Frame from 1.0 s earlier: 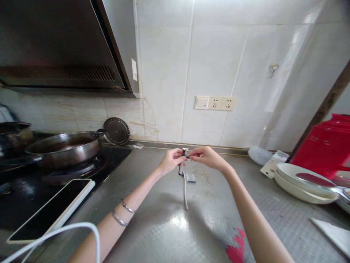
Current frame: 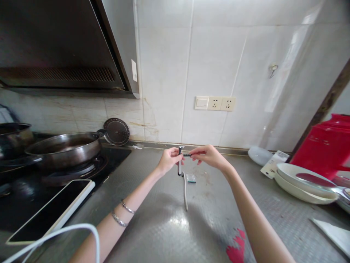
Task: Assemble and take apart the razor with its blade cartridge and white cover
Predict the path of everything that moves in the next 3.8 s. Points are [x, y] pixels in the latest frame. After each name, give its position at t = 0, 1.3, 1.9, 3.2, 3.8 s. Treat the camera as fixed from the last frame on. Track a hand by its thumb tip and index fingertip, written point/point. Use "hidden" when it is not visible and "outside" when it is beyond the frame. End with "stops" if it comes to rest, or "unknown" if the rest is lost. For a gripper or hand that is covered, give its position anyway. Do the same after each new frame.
left hand: [184, 156]/[182, 154] [191, 160]/[183, 159] [190, 160]/[183, 159] [192, 163]/[187, 168] [192, 164]/[187, 169]
right hand: [193, 157]/[188, 156] [192, 151]/[189, 149] [192, 151]/[188, 148] [191, 154]/[188, 153] [192, 155]/[189, 154]

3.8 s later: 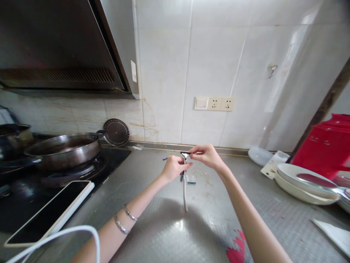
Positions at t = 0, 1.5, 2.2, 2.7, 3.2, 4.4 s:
left hand: [192, 164]/[187, 170] [192, 163]/[188, 170] [192, 162]/[187, 168] [191, 161]/[186, 167] [190, 161]/[186, 167] [185, 154]/[187, 157]
right hand: [191, 156]/[189, 155] [192, 156]/[189, 154] [191, 154]/[189, 152] [191, 153]/[187, 150] [191, 153]/[186, 151] [196, 152]/[196, 158]

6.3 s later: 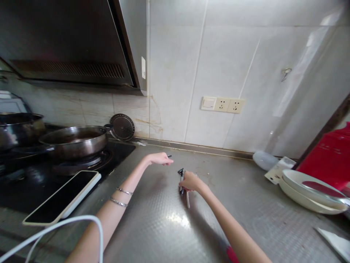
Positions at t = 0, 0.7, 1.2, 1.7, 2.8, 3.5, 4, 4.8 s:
green-edged razor blade cartridge: [170, 156] [170, 156] [170, 156] [171, 155] [192, 162] [193, 164] [194, 167] [189, 151]
left hand: [174, 163]/[170, 168] [166, 157]/[167, 158] [169, 157]/[168, 158] [168, 156]/[167, 159] [185, 163]/[185, 166] [188, 165]/[186, 168] [193, 172]/[191, 175] [191, 151]/[191, 157]
right hand: [183, 185]/[184, 188] [211, 158]/[213, 165] [213, 157]/[214, 164] [212, 157]/[213, 163] [196, 164]/[191, 162] [196, 165]/[192, 165] [196, 165]/[189, 165] [193, 155]/[191, 153]

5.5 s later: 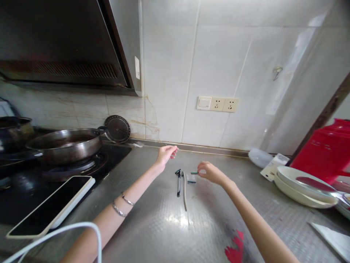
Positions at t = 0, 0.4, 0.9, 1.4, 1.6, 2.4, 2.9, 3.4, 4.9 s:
black and silver razor handle: [179, 183] [179, 183] [179, 183] [179, 183] [179, 183] [183, 176] [230, 186] [231, 192] [237, 196]
dark razor blade cartridge: [178, 171] [178, 171] [178, 171] [178, 171] [178, 171] [181, 166] [222, 174] [224, 177] [224, 177]
long white toothbrush: [185, 191] [185, 191] [185, 191] [185, 191] [185, 191] [185, 191] [185, 189] [185, 187] [243, 197]
left hand: [177, 147]/[178, 149] [178, 148]/[178, 151] [177, 148]/[178, 151] [177, 145]/[178, 148] [176, 148]/[177, 153] [173, 167]/[171, 174] [187, 193]/[181, 197] [185, 192]/[182, 193] [189, 185]/[190, 175]
right hand: [199, 173]/[198, 174] [196, 177]/[195, 178] [196, 178]/[194, 178] [186, 178]/[188, 182] [181, 186]/[185, 192] [185, 179]/[188, 185] [230, 189]/[237, 199] [231, 187]/[236, 196] [235, 188]/[242, 197]

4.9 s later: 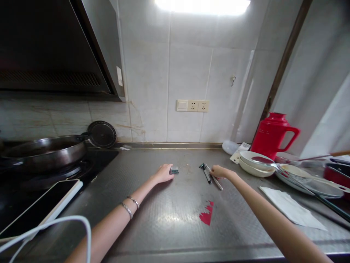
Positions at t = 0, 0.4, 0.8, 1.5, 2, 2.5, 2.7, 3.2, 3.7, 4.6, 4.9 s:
clear plastic cartridge case: [174, 170] [174, 170] [176, 168] [193, 170] [221, 173] [217, 174] [219, 174] [215, 172] stops
long white toothbrush: [213, 177] [214, 177] [214, 178] [214, 178] [214, 178] [214, 178] [214, 178] [212, 176] [211, 176] [206, 172] [206, 172]
left hand: [173, 176]/[174, 167] [173, 174]/[174, 167] [175, 173]/[175, 163] [192, 178]/[192, 164] [155, 163]/[156, 161] [153, 162]/[154, 162] [153, 162]/[154, 162] [152, 161]/[154, 162] [152, 162]/[154, 163] [153, 162]/[152, 168] [157, 166]/[154, 172]
right hand: [210, 173]/[215, 179] [210, 173]/[213, 177] [209, 168]/[212, 170] [198, 178]/[193, 167] [226, 178]/[219, 169] [221, 177]/[216, 170] [217, 173]/[220, 175] [213, 179]/[217, 184] [213, 179]/[216, 184] [200, 167]/[204, 175] [184, 173]/[186, 179]

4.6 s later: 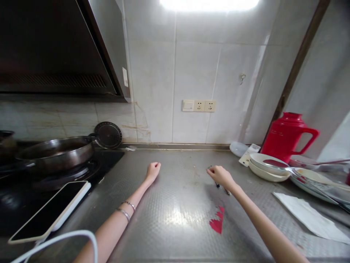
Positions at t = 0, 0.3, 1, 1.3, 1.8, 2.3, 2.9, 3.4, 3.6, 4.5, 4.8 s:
black and silver razor handle: [217, 183] [217, 183] [217, 183] [217, 183] [217, 183] [217, 183] [217, 183] [215, 178] [215, 178] [179, 174] [170, 176]
dark razor blade cartridge: [209, 168] [209, 168] [209, 168] [209, 168] [209, 168] [209, 168] [209, 168] [209, 168] [209, 168] [175, 164] [168, 167]
left hand: [159, 164]/[158, 170] [163, 168]/[160, 174] [166, 173]/[165, 176] [166, 173]/[165, 176] [156, 171]/[156, 174] stops
right hand: [208, 170]/[212, 179] [191, 175]/[193, 181] [190, 176]/[193, 182] [190, 176]/[193, 182] [190, 176]/[193, 183] [190, 176]/[193, 183] [215, 172]/[216, 175] [215, 176]/[214, 174] [216, 178]/[214, 175] [181, 176]/[182, 180] [171, 177]/[171, 176]

